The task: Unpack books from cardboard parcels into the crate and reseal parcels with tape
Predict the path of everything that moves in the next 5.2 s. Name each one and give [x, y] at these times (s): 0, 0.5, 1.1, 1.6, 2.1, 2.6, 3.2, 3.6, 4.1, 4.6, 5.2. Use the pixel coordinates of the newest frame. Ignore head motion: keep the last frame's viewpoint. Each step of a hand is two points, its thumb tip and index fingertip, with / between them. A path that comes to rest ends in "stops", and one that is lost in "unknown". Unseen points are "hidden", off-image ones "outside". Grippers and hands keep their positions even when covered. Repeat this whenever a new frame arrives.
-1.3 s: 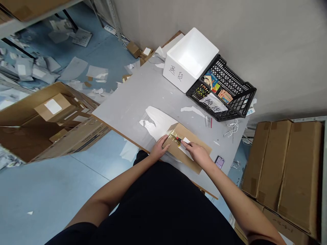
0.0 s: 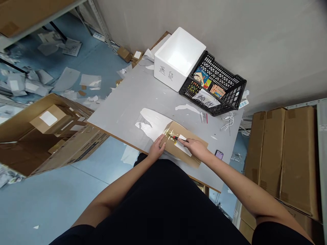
red and black utility knife: [180, 140] [185, 142] [199, 151] [213, 162] [215, 165] [215, 164] [211, 165] [211, 168] [210, 174] [216, 173] [210, 167]
left hand: [165, 143]/[165, 135] [165, 143]/[165, 135] [165, 143]/[165, 135] [165, 143]/[164, 135] [165, 144]/[164, 135] [177, 151]/[181, 140] [180, 161]/[188, 149] stops
right hand: [190, 146]/[178, 139] [197, 149]/[184, 143] [210, 157]/[197, 150] [227, 171]/[212, 161] [228, 176]/[215, 165] [217, 170]/[216, 162] [214, 170]/[211, 161] [214, 172]/[211, 163] [213, 178]/[209, 168] [220, 178]/[216, 168] [214, 172]/[210, 162]

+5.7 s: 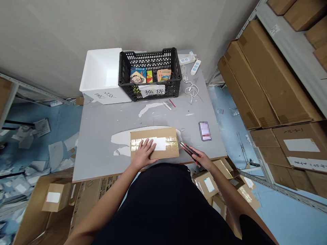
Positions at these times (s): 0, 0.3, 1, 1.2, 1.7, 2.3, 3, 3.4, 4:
small cardboard parcel: [155, 144] [154, 143] [153, 141] [150, 139] [153, 139] [152, 141] stops
red and black utility knife: [190, 152] [192, 158] [179, 134] [170, 121] [177, 132] [177, 128] [183, 145] [185, 145] [187, 148]
left hand: [157, 159]/[157, 144] [157, 159]/[157, 143] [138, 143]/[133, 135] [138, 152]/[133, 144] [135, 136]/[129, 127] [136, 147]/[126, 138] [153, 160]/[156, 145] [157, 158]/[159, 144] [157, 158]/[158, 144]
right hand: [192, 155]/[189, 146] [195, 161]/[194, 153] [180, 137]/[179, 135] [170, 123]/[171, 121] [176, 136]/[177, 134] [176, 130]/[177, 128] [184, 147]/[184, 139] [187, 148]/[185, 140] [187, 152]/[186, 144]

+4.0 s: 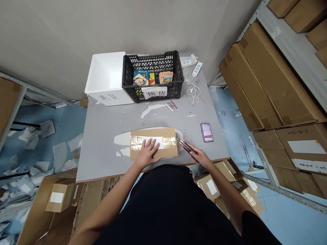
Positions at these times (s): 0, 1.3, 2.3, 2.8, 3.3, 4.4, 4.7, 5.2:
small cardboard parcel: [154, 144] [154, 144] [152, 137] [152, 136] [152, 137] [154, 139] stops
red and black utility knife: [189, 149] [188, 147] [199, 154] [194, 142] [192, 134] [189, 136] stops
left hand: [160, 158]/[160, 145] [159, 159]/[160, 146] [153, 145]/[154, 135] [145, 139]/[138, 131] [147, 140]/[141, 132] [145, 142]/[139, 133] [139, 143]/[136, 139] [141, 145]/[137, 135]
right hand: [189, 153]/[188, 145] [189, 150]/[187, 142] [203, 157]/[202, 150] [193, 145]/[195, 143] [190, 136]/[193, 134] [183, 149]/[184, 144] [170, 137]/[175, 128] [164, 141]/[160, 135]

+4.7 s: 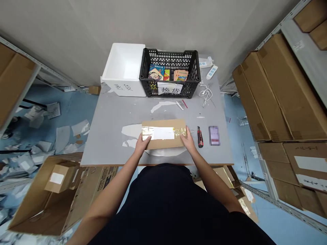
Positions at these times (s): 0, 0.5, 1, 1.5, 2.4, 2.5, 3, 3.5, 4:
left hand: [150, 136]/[146, 131] [152, 138]/[149, 128] [161, 149]/[160, 139] [161, 148]/[162, 137] [161, 146]/[160, 142] [158, 148]/[160, 147] [160, 162]/[164, 155] unknown
right hand: [181, 134]/[186, 126] [175, 138]/[171, 131] [171, 136]/[169, 124] [173, 134]/[168, 123] [171, 119]/[171, 116] [172, 117]/[171, 113] [174, 114]/[171, 113] [168, 145]/[171, 145] [190, 141]/[189, 141]

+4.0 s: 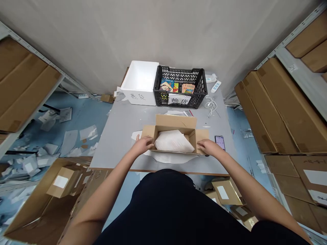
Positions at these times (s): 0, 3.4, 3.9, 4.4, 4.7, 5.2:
children's math book with cartoon graduate: hidden [176, 142] [175, 142] [177, 141] [178, 140] [199, 133]
white foam wrapping sheet: [174, 142] [163, 137] [162, 137] [163, 136] [164, 138] [166, 133]
left hand: [153, 145]/[154, 141] [159, 149]/[160, 150] [159, 149]/[161, 150] [159, 149]/[160, 150] [158, 149]/[160, 150] [172, 142]/[173, 140]
right hand: [199, 148]/[198, 147] [180, 142]/[182, 141] [175, 139]/[175, 141] unknown

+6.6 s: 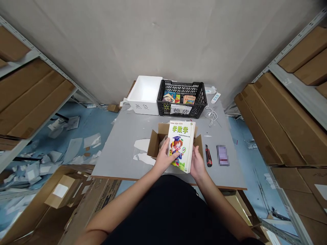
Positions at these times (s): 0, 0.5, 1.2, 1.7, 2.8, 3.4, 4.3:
children's math book with cartoon graduate: [180, 146] [173, 149] [175, 147] [172, 152] [173, 139] [171, 110] [169, 92]
left hand: [178, 153]/[169, 138] [169, 149]/[175, 143] [171, 148]/[163, 135] unknown
right hand: [194, 146]/[184, 142] [177, 149]/[182, 138] [187, 147]/[180, 144] [176, 150]/[177, 141] [184, 142]/[182, 139] [181, 113]/[181, 111] [179, 99]/[177, 98]

